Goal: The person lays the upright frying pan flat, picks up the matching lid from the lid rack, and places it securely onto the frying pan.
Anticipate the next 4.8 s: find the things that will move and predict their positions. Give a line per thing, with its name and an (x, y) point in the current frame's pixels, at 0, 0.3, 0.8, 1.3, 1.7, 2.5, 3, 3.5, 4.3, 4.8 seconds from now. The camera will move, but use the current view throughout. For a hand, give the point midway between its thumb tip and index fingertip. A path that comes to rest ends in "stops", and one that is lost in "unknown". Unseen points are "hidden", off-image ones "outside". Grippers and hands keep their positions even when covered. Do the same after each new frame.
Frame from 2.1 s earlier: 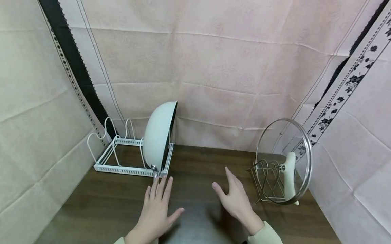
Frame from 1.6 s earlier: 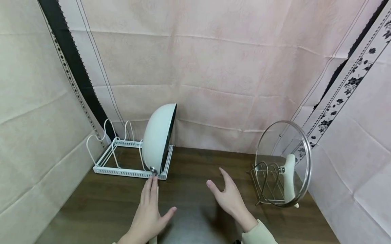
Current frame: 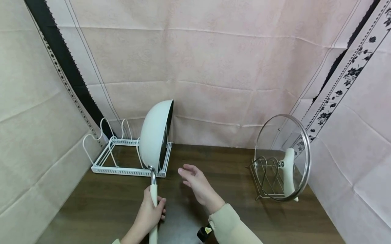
white frying pan with dark interior: (156, 137) (156, 137) (156, 137) (156, 137) (156, 137) (156, 137) (156, 137) (157, 135) (156, 121) (157, 117)
right hand: (180, 167) (175, 168) (165, 170) (155, 174) (150, 176) (147, 175) stops

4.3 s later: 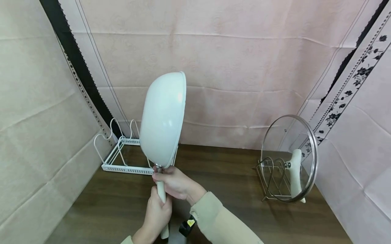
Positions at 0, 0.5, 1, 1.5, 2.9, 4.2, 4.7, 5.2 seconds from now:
white frying pan with dark interior: (163, 121) (165, 116) (178, 114) (190, 118) (211, 139) (207, 139) (203, 139) (204, 141)
left hand: (165, 190) (168, 187) (176, 186) (185, 187) (198, 202) (202, 206) (203, 208) (204, 211)
right hand: (151, 174) (152, 173) (161, 170) (171, 169) (188, 179) (191, 177) stops

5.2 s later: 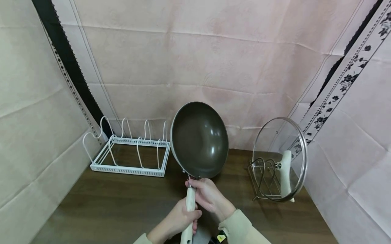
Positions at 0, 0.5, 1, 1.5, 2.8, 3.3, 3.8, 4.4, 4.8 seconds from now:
white frying pan with dark interior: (199, 141) (199, 143) (198, 142) (198, 143) (202, 149) (202, 149) (203, 152) (208, 155) (208, 156)
left hand: (199, 211) (199, 213) (199, 212) (200, 210) (202, 213) (200, 212) (195, 215) (190, 218) (188, 220)
right hand: (187, 179) (188, 179) (188, 179) (188, 181) (190, 185) (197, 184) (217, 170) (232, 165) (240, 162)

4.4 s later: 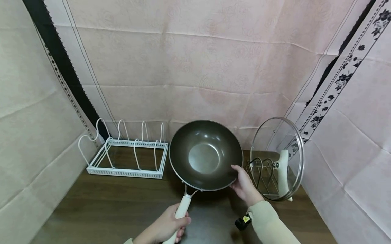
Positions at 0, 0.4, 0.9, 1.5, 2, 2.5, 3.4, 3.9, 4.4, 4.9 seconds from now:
white frying pan with dark interior: (206, 156) (206, 157) (206, 159) (208, 159) (207, 156) (206, 158) (201, 164) (202, 167) (201, 172) (201, 174)
left hand: (188, 219) (187, 221) (185, 223) (181, 216) (170, 202) (165, 201) (152, 202) (151, 201) (149, 202) (146, 198)
right hand: (230, 165) (238, 162) (239, 162) (241, 164) (240, 167) (237, 169) (234, 167) (237, 164) (237, 166) (237, 170)

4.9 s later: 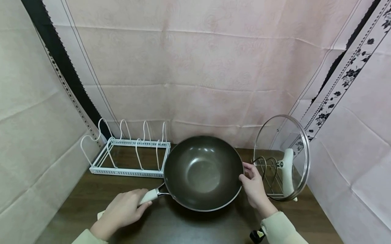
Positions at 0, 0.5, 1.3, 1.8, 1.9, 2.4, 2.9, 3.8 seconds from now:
white frying pan with dark interior: (203, 174) (202, 174) (202, 186) stops
left hand: (148, 198) (147, 193) (145, 196) (144, 193) (145, 192) (147, 185) (148, 182) (149, 180)
right hand: (240, 169) (239, 173) (239, 173) (239, 176) stops

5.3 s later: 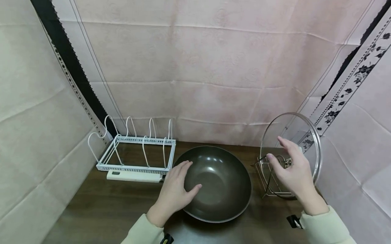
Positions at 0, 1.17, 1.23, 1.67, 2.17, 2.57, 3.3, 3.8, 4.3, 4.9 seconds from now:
glass lid with white handle: (291, 155) (291, 155) (291, 155) (291, 155) (291, 155) (290, 156) (288, 155) (288, 160) (290, 159) (305, 153)
left hand: (195, 174) (216, 180) (219, 179) (237, 173) (252, 173) (262, 173) (275, 174) (270, 175) stops
right hand: (273, 148) (326, 141) (322, 144) (305, 156) (294, 159) (294, 162) (291, 159) (289, 162) (291, 162) (304, 157)

